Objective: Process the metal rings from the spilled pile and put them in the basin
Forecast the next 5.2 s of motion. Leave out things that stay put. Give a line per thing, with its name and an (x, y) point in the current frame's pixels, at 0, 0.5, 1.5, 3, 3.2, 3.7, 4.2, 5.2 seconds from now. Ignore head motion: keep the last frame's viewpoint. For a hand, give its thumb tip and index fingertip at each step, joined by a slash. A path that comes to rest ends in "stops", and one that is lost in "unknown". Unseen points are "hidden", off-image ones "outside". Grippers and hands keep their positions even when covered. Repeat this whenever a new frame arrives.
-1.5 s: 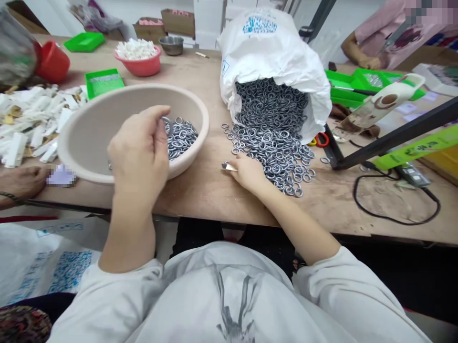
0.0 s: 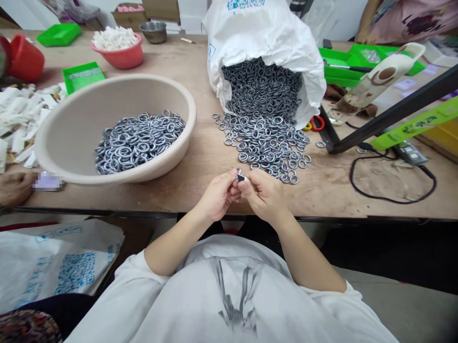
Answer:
small white-handled knife: (242, 178) (248, 168) (246, 172) (246, 158) (253, 187) (247, 178) (250, 177) (256, 173)
gray metal ring: (238, 174) (240, 180) (234, 177) (214, 185) hidden hidden hidden hidden
gray metal ring: hidden hidden hidden hidden (236, 179) (235, 178) (242, 194) hidden
left hand: (242, 168)/(233, 187) (243, 174)/(233, 193) (238, 168)/(235, 182) (222, 168)/(222, 176) (237, 171)/(235, 181) (240, 171)/(234, 188) (245, 184)/(237, 200) (240, 169)/(238, 189)
right hand: (239, 182)/(242, 191) (246, 170)/(255, 185) (234, 171)/(236, 181) (238, 162)/(240, 168) (238, 172)/(244, 184) (244, 179)/(248, 192) (246, 162)/(252, 177) (243, 172)/(247, 182)

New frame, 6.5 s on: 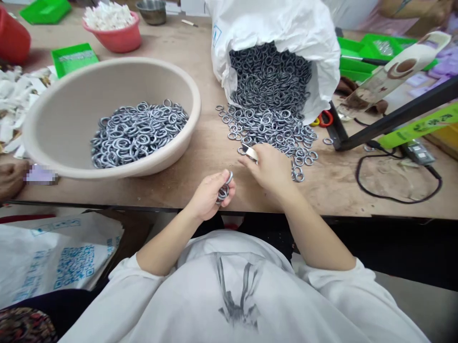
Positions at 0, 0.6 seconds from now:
small white-handled knife: (250, 153) (254, 166)
gray metal ring: (242, 151) (247, 179)
left hand: (234, 171)/(232, 188) (247, 171)/(241, 177)
right hand: (242, 155)/(251, 158) (244, 168)/(253, 180)

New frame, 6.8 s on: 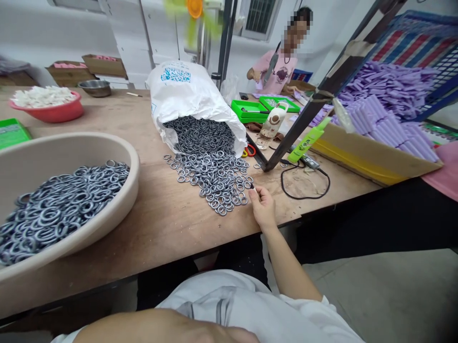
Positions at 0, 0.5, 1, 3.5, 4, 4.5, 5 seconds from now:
small white-handled knife: (254, 189) (253, 188) (253, 188) (252, 183) (255, 167) (256, 164) (240, 168)
right hand: (250, 190)/(249, 193) (249, 190)/(249, 192) (249, 190)/(249, 193) (250, 183)/(250, 188) (255, 169)/(258, 169) (251, 166)/(252, 171) (205, 181)/(209, 189)

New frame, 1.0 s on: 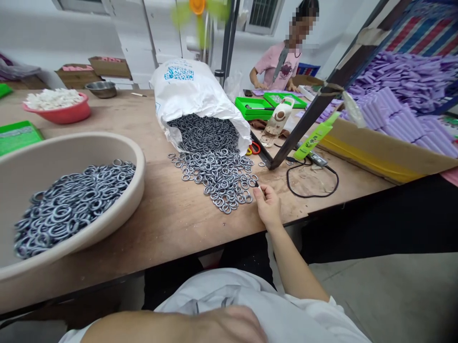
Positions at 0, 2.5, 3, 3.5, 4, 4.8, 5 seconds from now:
small white-handled knife: (258, 186) (257, 182) (260, 164) (261, 162) (245, 166) (200, 175) (203, 169)
right hand: (254, 189)/(254, 191) (255, 181)/(254, 186) (259, 167)/(263, 167) (256, 164)/(257, 169) (209, 179)/(214, 188) (190, 181)/(195, 180) (196, 175)/(201, 181)

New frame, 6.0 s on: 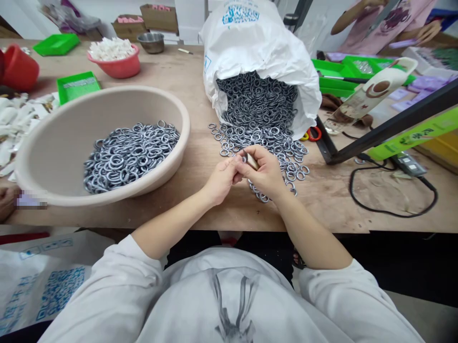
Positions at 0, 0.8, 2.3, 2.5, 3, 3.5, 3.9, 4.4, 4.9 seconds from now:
small white-handled knife: (250, 160) (256, 132) hidden (263, 142) (263, 139) (252, 158) (257, 155) (255, 152) (240, 161)
gray metal ring: (241, 156) (225, 165) hidden hidden hidden hidden hidden hidden hidden
gray metal ring: hidden hidden (238, 162) (239, 162) (225, 167) hidden hidden hidden hidden
left hand: (246, 151)/(238, 171) (230, 159)/(233, 154) (246, 156)/(236, 172) (245, 154)/(240, 168) (233, 154)/(233, 157) (244, 149)/(240, 165) (247, 151)/(242, 167) (239, 146)/(233, 167) (242, 149)/(235, 170)
right hand: (237, 163)/(241, 158) (241, 135)/(246, 143) (246, 155)/(255, 170) (250, 142)/(256, 147) (253, 143)/(257, 147) (239, 156)/(240, 156) (244, 156)/(238, 159) (242, 153)/(250, 167) (239, 159)/(247, 174)

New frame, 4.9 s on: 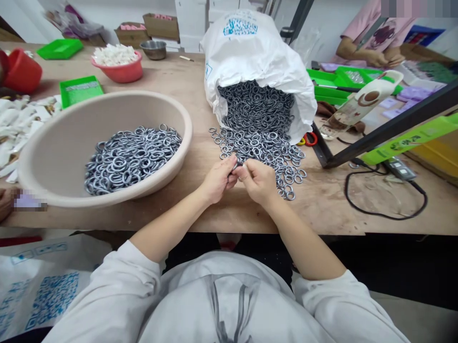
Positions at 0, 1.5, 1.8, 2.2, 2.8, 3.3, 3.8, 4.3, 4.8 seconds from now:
small white-handled knife: (241, 164) (250, 154) (236, 167) (240, 154) (245, 137) (249, 160) (235, 168) (224, 155) (217, 146)
gray metal ring: hidden (237, 162) (234, 161) (242, 171) hidden hidden hidden hidden hidden
left hand: (243, 153)/(236, 173) (242, 155)/(235, 169) (238, 153)/(233, 167) (246, 158)/(237, 174) (231, 153)/(229, 163) (240, 152)/(237, 168) (236, 150)/(231, 168) (241, 152)/(233, 169) (231, 161)/(234, 165)
right hand: (240, 162)/(247, 177) (242, 158)/(239, 161) (234, 171)/(237, 176) (248, 141)/(251, 159) (227, 143)/(235, 148) (239, 158)/(240, 161) (233, 170)/(238, 179) (251, 144)/(256, 160) (214, 154)/(219, 151)

